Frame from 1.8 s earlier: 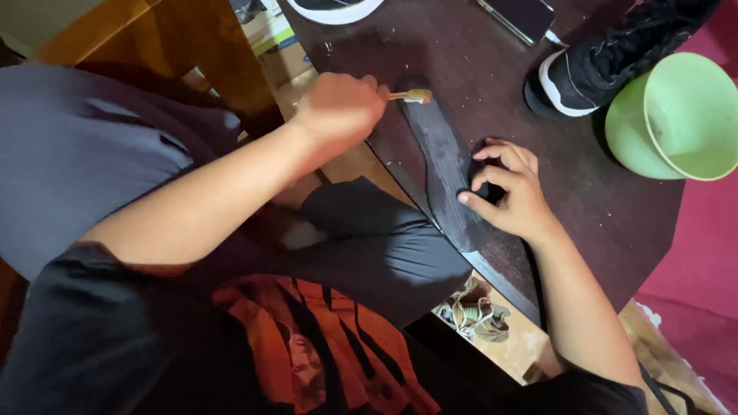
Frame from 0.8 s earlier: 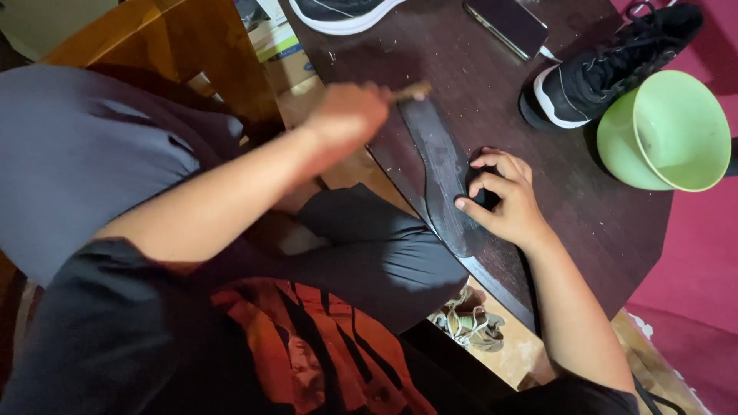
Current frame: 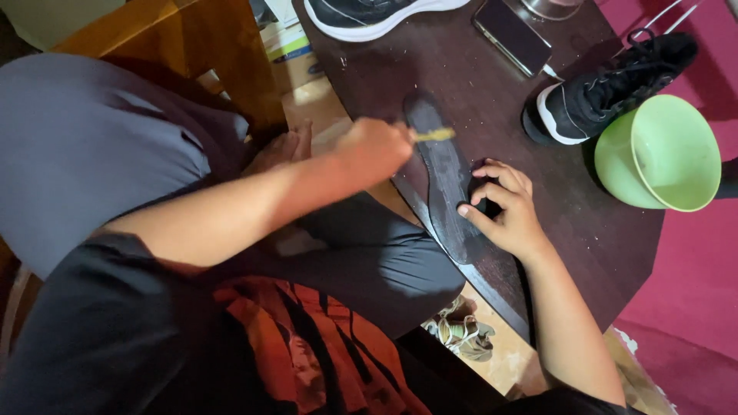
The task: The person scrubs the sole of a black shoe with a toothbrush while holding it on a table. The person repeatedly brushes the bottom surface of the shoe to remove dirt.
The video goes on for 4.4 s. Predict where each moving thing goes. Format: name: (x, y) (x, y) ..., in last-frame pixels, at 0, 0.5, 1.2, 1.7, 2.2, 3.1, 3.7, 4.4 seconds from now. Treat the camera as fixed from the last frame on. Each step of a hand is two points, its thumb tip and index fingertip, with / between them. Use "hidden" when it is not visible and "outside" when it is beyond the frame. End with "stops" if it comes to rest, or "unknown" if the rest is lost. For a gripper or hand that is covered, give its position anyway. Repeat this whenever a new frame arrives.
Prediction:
yellow toothbrush: (422, 137) (424, 135) (415, 128) (435, 174) (421, 132) (429, 159) (419, 166) (413, 162)
dark shoe insole: (444, 176) (438, 167) (430, 154) (422, 146) (425, 150) (413, 134) (425, 132) (433, 130)
left hand: (394, 143)/(398, 145) (401, 143)/(399, 148) (388, 133)/(379, 145) (412, 177)/(408, 182) (387, 137)/(392, 143) (398, 163)/(399, 169) (384, 164)/(383, 168) (377, 160)/(376, 170)
right hand: (458, 208)/(475, 203) (439, 235)/(439, 209) (430, 217)/(429, 210) (431, 215)/(433, 211) (430, 217)/(429, 210) (440, 210)/(449, 217) (444, 206)/(461, 206) (446, 206)/(458, 199)

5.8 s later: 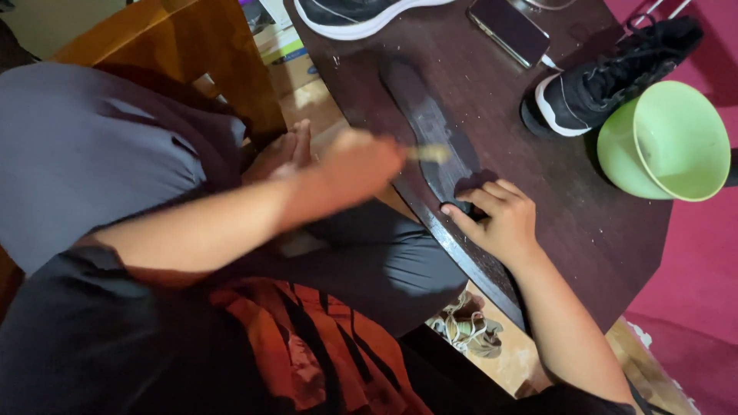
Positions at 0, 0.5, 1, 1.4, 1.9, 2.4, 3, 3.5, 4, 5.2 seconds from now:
yellow toothbrush: (415, 152) (393, 115) (407, 135) (382, 85) (403, 105) (396, 92) (415, 184) (406, 148) (426, 149) (424, 136)
dark shoe insole: (434, 137) (442, 148) (446, 155) (444, 150) (445, 154) (437, 155) (445, 159) (450, 150) stops
left hand: (385, 162)/(383, 165) (358, 129)/(357, 136) (376, 138)/(376, 135) (343, 97)/(353, 98) (376, 115)/(373, 126) (371, 103)/(368, 121) (397, 179)/(383, 177) (384, 146)/(386, 141) (394, 157)/(394, 149) (407, 136)/(401, 138)
right hand: (446, 206)/(459, 201) (450, 207)/(468, 207) (454, 215)/(475, 214) (453, 211)/(477, 219) (454, 217)/(474, 217) (450, 221)/(470, 222) (482, 193)/(489, 174) (485, 183)/(507, 175) (488, 187)/(498, 160) (488, 188)/(498, 161)

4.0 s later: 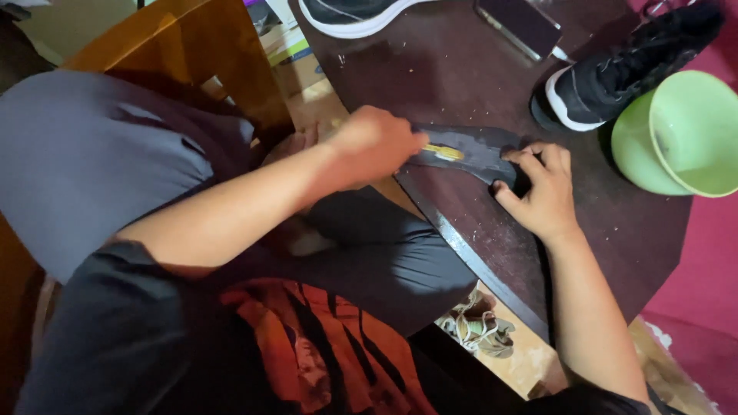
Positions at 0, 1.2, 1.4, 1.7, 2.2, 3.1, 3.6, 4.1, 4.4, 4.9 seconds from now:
yellow toothbrush: (432, 148) (431, 135) (398, 120) (423, 141) (424, 153) (421, 144) (410, 129) (390, 124) (392, 128) (376, 123)
left hand: (399, 157)/(400, 149) (413, 136)/(407, 137) (383, 126)/(373, 124) (406, 143)/(399, 140) (388, 155)/(399, 150) (386, 150)/(393, 146) (385, 138)/(367, 138) (358, 131)/(354, 131) (366, 133)/(352, 131) (346, 123)/(326, 119)

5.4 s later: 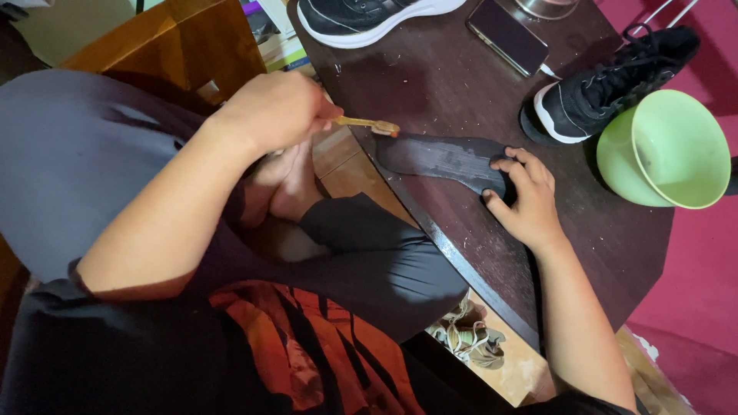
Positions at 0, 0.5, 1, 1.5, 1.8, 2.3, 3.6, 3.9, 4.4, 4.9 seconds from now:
yellow toothbrush: (359, 122) (354, 132) (364, 128) (374, 133) (379, 126) (396, 154) (404, 159) (399, 147) (403, 148) (419, 159)
dark shoe insole: (446, 159) (445, 158) (447, 153) (449, 154) (448, 152) (448, 151) (445, 165) (443, 176) (444, 176) (446, 161)
left hand: (328, 124)/(331, 121) (323, 132)/(316, 135) (336, 131)/(332, 126) (351, 143)/(337, 138) (355, 130)/(346, 133) (368, 152)/(362, 155) (373, 158)/(364, 158) (369, 149)/(365, 147) (372, 151)/(366, 150) (387, 160)/(392, 153)
right hand: (488, 194)/(494, 167) (487, 193)/(493, 166) (485, 192)/(494, 163) (484, 193)/(494, 164) (485, 191)/(496, 163) (485, 192)/(494, 164) (487, 206)/(487, 182) stops

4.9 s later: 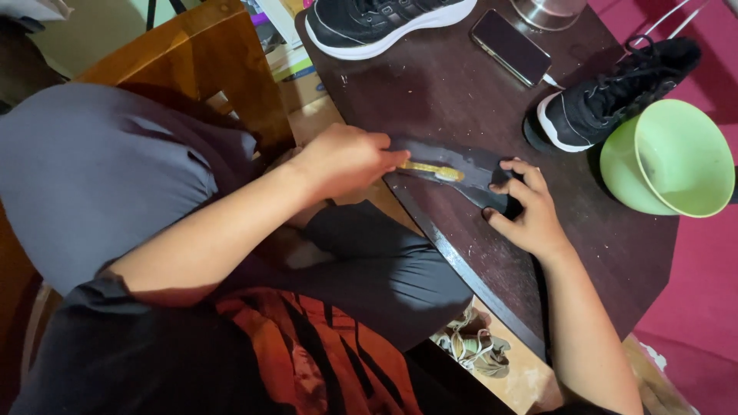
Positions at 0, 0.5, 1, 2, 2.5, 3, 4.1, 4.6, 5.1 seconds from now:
yellow toothbrush: (424, 167) (420, 178) (427, 171) (437, 193) (432, 153) (444, 196) (434, 157) (448, 196) (437, 185)
dark shoe insole: (451, 168) (449, 177) (448, 185) (444, 180) stops
left hand: (393, 168)/(398, 161) (389, 178)/(393, 171) (392, 171)/(404, 165) (392, 187)/(409, 185) (384, 157)/(396, 159) (406, 192)/(422, 188) (396, 162)/(405, 162) (416, 188)/(417, 193) (399, 184)/(409, 181)
right hand: (487, 210)/(493, 191) (477, 213)/(492, 198) (475, 217)/(490, 202) (469, 216)/(489, 196) (466, 218)/(484, 199) (466, 219)/(484, 199) (468, 222)/(504, 155) (467, 224)/(496, 158) (467, 222)/(489, 160)

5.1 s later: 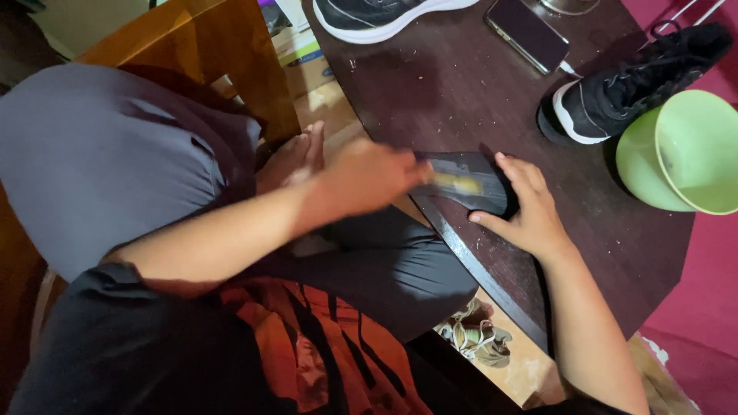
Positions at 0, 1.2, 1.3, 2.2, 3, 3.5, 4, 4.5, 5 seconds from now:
yellow toothbrush: (443, 180) (443, 181) (443, 167) (450, 174) (442, 182) (438, 177) (441, 197) (424, 150) (441, 212)
dark shoe insole: (449, 178) (445, 190) (444, 191) (443, 192) (447, 186) (447, 186) (455, 183) (457, 178) (463, 179)
left hand: (403, 179)/(414, 175) (400, 180)/(418, 174) (402, 171)/(419, 163) (415, 176)/(421, 174) (408, 183)/(419, 174) (399, 180)/(414, 170) (401, 198)/(418, 187) (385, 154)/(400, 146) (401, 202)/(420, 196)
right hand: (473, 218)/(498, 155) (468, 217)/(497, 183) (468, 216)/(497, 182) (465, 217)/(495, 180) (469, 214)/(499, 178) (470, 212)/(500, 177) (473, 212)/(505, 177) (477, 206)/(509, 172) (480, 205)/(514, 171)

